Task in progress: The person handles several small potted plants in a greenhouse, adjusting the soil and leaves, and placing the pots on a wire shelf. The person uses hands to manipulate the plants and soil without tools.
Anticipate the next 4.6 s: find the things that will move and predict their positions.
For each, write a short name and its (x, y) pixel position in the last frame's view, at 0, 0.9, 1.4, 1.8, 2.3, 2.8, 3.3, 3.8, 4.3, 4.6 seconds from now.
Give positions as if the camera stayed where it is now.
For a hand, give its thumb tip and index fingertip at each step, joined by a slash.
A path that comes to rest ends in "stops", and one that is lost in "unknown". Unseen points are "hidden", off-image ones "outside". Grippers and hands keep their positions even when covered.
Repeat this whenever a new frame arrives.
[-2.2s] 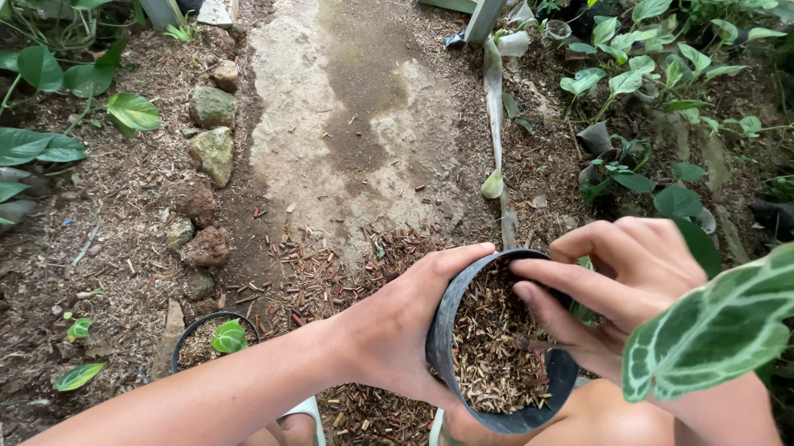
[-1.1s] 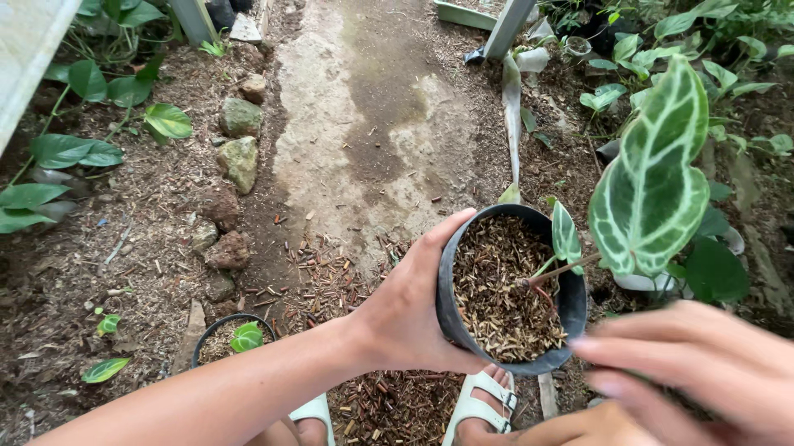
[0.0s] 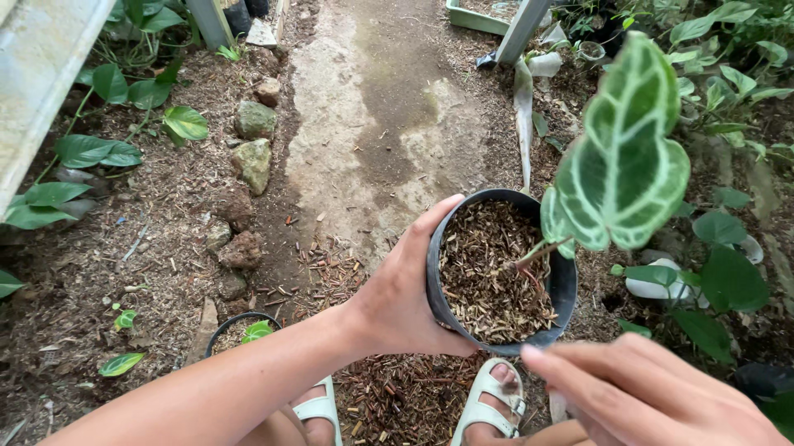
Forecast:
black pot with large white-veined leaf plant: (501, 273) (511, 286) (511, 291) (509, 288) (511, 292) (499, 267) (512, 237) (513, 242) (507, 236) (509, 245)
left hand: (484, 347)/(460, 199) (481, 357)/(468, 205) (482, 364)/(473, 210) (480, 358)/(467, 205) (479, 362)/(472, 207) (488, 344)/(457, 189) (529, 319)/(439, 176) (528, 312)/(449, 182) (522, 316)/(441, 177) (519, 324)/(442, 184)
right hand: (573, 404)/(538, 345) (576, 431)/(536, 371) (521, 415)/(498, 339) (585, 426)/(565, 383) (546, 409)/(522, 345) (621, 317)/(597, 288) (623, 253)/(611, 200) (565, 297)/(586, 271) (606, 272)/(617, 261) (607, 302)/(603, 262)

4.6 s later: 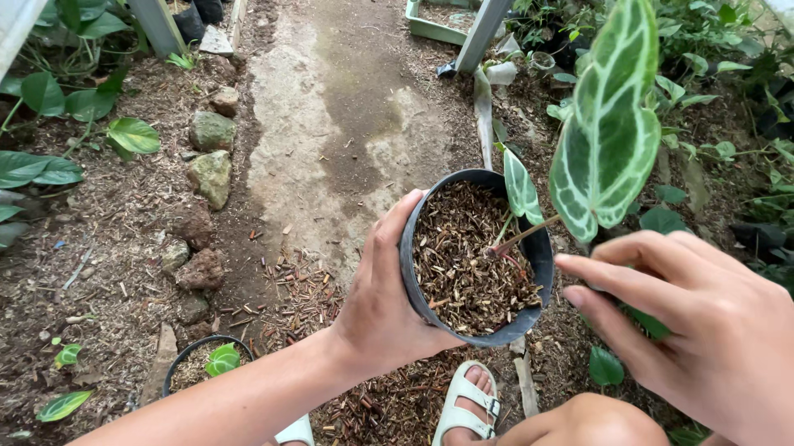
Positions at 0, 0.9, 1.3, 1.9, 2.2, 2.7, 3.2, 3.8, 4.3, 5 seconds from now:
black pot with large white-veined leaf plant: (478, 258) (471, 249) (472, 226) (474, 245) (478, 245) (453, 249) (444, 249) (438, 218) (354, 204) outside
left hand: (492, 335)/(410, 201) (488, 331)/(405, 191) (495, 310)/(398, 174) (489, 341)/(411, 190) (421, 279)/(404, 187) (409, 251)/(402, 209) (400, 238)/(407, 219) (366, 199)/(361, 199) (279, 221)/(289, 238) outside
right hand: (574, 309)/(568, 270) (583, 299)/(570, 253) (604, 227)/(504, 195) (565, 240)/(508, 239) (564, 239)/(525, 251) (566, 207)/(499, 189) (502, 248)/(481, 219) (492, 228)/(474, 204) (424, 245)/(411, 228) unknown

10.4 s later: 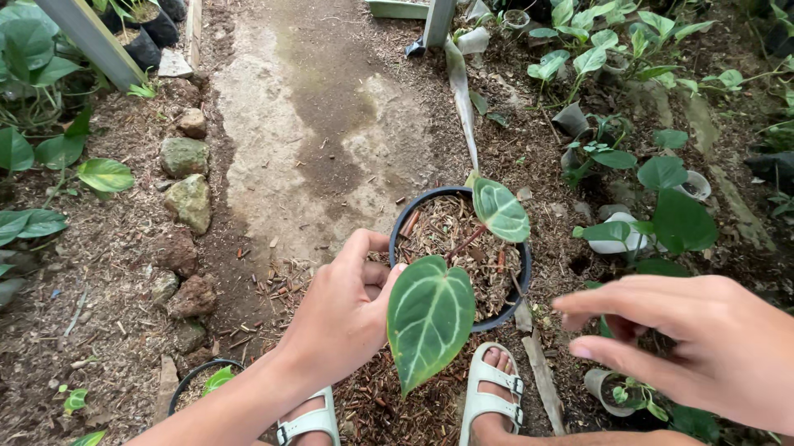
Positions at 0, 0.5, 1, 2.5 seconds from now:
black pot with two small heart-shaped leaves: (460, 259) (458, 261) (466, 267) (474, 271)
left hand: (407, 269)/(398, 250) (405, 270)/(393, 249) (416, 278)/(406, 252) (424, 281)/(411, 254)
right hand: (571, 350)/(541, 302) (554, 310)/(545, 286) (530, 296)/(529, 269) (503, 275)/(506, 240)

